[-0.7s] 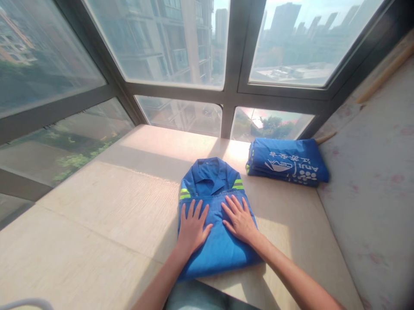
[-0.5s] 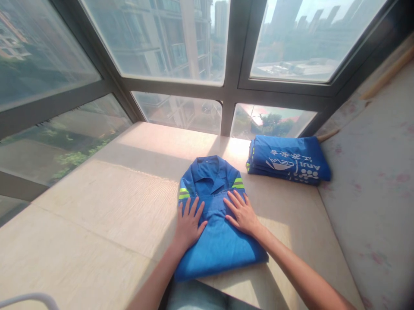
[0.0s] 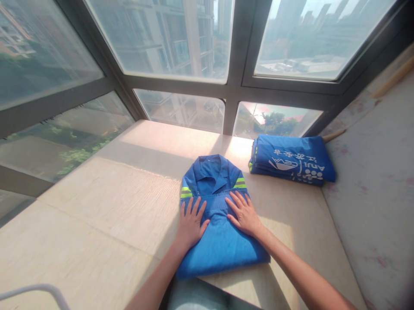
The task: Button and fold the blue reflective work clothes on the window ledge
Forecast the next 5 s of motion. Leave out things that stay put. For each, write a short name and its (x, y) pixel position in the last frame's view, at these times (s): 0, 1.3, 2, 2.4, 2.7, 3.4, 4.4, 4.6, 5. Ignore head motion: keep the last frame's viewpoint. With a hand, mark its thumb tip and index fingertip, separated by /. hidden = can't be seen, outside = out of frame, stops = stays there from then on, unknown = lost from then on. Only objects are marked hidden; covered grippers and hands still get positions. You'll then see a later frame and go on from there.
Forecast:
blue reflective work jacket: (218, 219) (215, 227) (215, 222) (214, 224) (216, 224) (218, 226) stops
left hand: (207, 220)/(207, 202) (190, 196)/(188, 187) (191, 196)/(192, 182) (187, 194)/(186, 184) (197, 201)/(197, 189) (197, 198)/(201, 190) (218, 193)/(220, 185) (215, 187)/(215, 179) (216, 185)/(218, 182)
right hand: (230, 215)/(225, 199) (215, 216)/(213, 216) (202, 170)/(202, 167) (195, 175)/(191, 169) (192, 183)/(189, 176) (224, 288)/(219, 270) (226, 282)/(218, 267) stops

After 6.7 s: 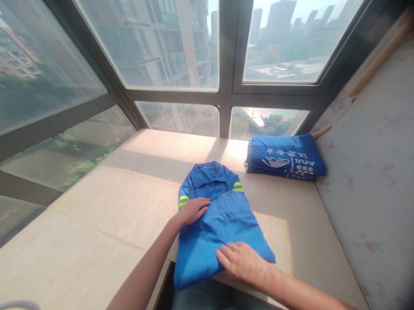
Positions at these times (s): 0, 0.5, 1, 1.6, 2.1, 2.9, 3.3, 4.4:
blue reflective work jacket: (217, 224) (210, 220) (209, 189) (212, 192) (226, 209) (222, 210) (223, 211) (228, 222)
left hand: (206, 206)/(211, 201) (209, 201)/(212, 198) (177, 185)/(187, 190) (183, 191)/(186, 192) (197, 202)/(198, 202) (263, 242)/(269, 223) (254, 239)/(265, 229) (219, 223)/(220, 207)
right hand: (221, 264)/(222, 260) (220, 249)/(221, 242) (202, 161)/(206, 161) (231, 177)/(236, 173) (256, 212)/(256, 210) (275, 240)/(268, 250) (260, 227)/(258, 230) (242, 229)/(245, 212)

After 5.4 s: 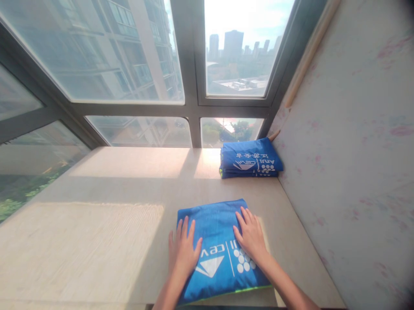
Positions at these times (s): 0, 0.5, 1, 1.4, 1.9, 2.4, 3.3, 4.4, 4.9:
blue reflective work jacket: (219, 249) (217, 252) (222, 242) (245, 171) (249, 150) (254, 152) stops
left hand: (197, 237)/(194, 221) (182, 261)/(179, 258) (194, 248)/(190, 244) (219, 173)/(212, 170) (227, 156)/(224, 154) (211, 242)/(213, 225) (217, 244)/(215, 225) (217, 247)/(216, 226) unknown
right hand: (236, 226)/(236, 213) (254, 250)/(253, 245) (261, 240)/(256, 236) (287, 166)/(284, 164) (275, 155)/(277, 149) (236, 242)/(233, 224) (231, 249)/(229, 230) unknown

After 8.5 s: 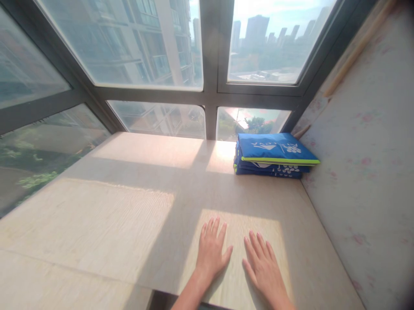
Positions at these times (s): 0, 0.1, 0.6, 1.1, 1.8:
left hand: (229, 247)/(227, 225) (222, 237)/(224, 226) (201, 219)/(200, 206) stops
right hand: (245, 261)/(244, 239) (246, 260)/(244, 240) (254, 225)/(248, 224) (266, 142)/(273, 143) (275, 138)/(274, 143)

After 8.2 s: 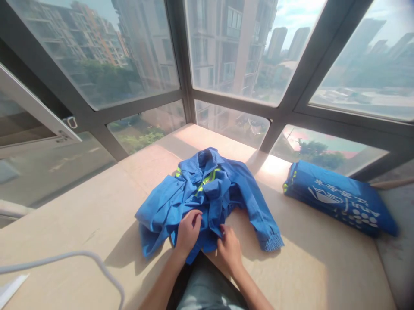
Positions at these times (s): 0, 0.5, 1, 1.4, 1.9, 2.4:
left hand: (198, 215)/(202, 213) (205, 226)/(215, 219) (212, 221)/(216, 221) (216, 223)/(219, 220) (214, 222)/(219, 224) (211, 223)/(215, 229)
right hand: (221, 239)/(219, 226) (229, 223)/(227, 225) (223, 224)/(218, 220) (223, 221)/(218, 218) (223, 221)/(217, 220) (219, 222)/(217, 224)

